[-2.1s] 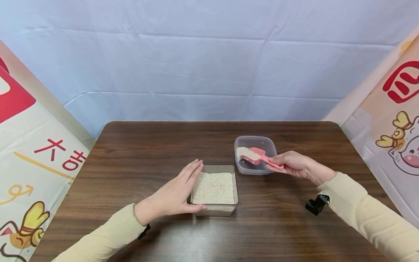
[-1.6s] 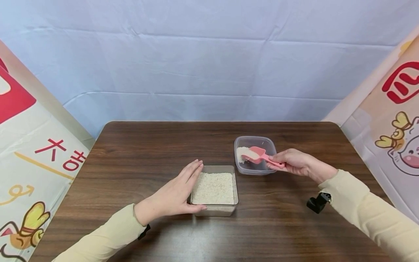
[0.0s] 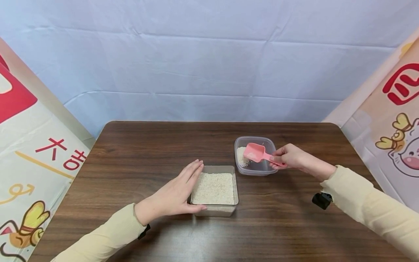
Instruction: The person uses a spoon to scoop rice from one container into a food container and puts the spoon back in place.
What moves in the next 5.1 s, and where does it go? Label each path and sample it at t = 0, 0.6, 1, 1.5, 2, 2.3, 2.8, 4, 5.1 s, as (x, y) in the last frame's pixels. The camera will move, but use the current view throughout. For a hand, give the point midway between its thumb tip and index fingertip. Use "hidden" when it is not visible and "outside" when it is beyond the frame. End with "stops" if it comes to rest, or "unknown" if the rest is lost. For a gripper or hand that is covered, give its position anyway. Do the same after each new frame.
pink plastic scoop: (261, 154) (260, 155) (259, 155) (260, 154) (260, 150) (259, 149) (258, 150) (252, 151) (245, 156)
right hand: (274, 160) (275, 161) (275, 161) (278, 157) (279, 154) (279, 152) (279, 153) (274, 154) (269, 159)

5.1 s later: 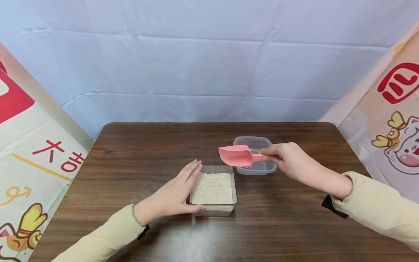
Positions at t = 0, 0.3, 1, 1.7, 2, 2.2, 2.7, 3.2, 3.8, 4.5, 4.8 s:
pink plastic scoop: (244, 156) (242, 158) (238, 167) (236, 173) (236, 176) (236, 178) (238, 181) (238, 180) (238, 183) (236, 185) (235, 186)
right hand: (267, 158) (265, 160) (261, 168) (263, 174) (261, 177) (258, 178) (259, 182) (258, 185) (255, 186) (251, 188) (247, 188)

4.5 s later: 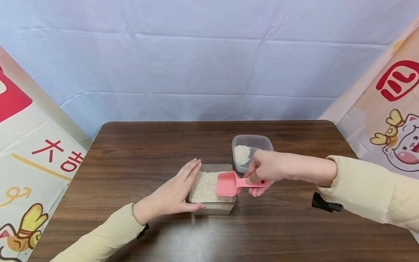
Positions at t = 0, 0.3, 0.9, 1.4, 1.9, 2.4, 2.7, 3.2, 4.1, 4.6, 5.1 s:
pink plastic scoop: (236, 183) (234, 185) (231, 186) (228, 187) (227, 188) stops
right hand: (250, 186) (246, 186) (244, 184) (241, 181) (242, 182) (244, 188) (243, 191) stops

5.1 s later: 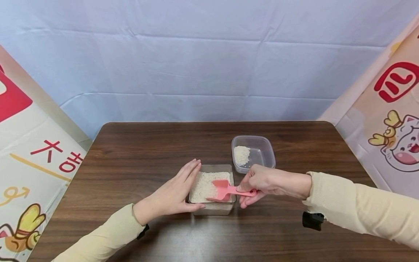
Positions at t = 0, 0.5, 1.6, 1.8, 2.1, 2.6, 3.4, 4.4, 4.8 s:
pink plastic scoop: (227, 190) (226, 189) (224, 184) (224, 184) (223, 184) (221, 183) (215, 182) stops
right hand: (242, 193) (242, 192) (241, 187) (240, 188) (240, 188) (236, 187) (229, 185) stops

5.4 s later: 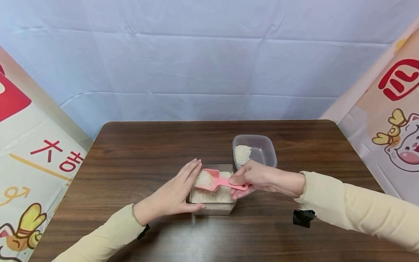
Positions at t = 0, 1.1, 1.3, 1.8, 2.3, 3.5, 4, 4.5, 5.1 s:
pink plastic scoop: (218, 180) (223, 180) (224, 181) (227, 182) (231, 180) (236, 169) (239, 163) (246, 155) (253, 150)
right hand: (234, 184) (243, 186) (244, 188) (247, 190) (250, 188) (254, 180) (258, 173) (264, 166) (269, 161)

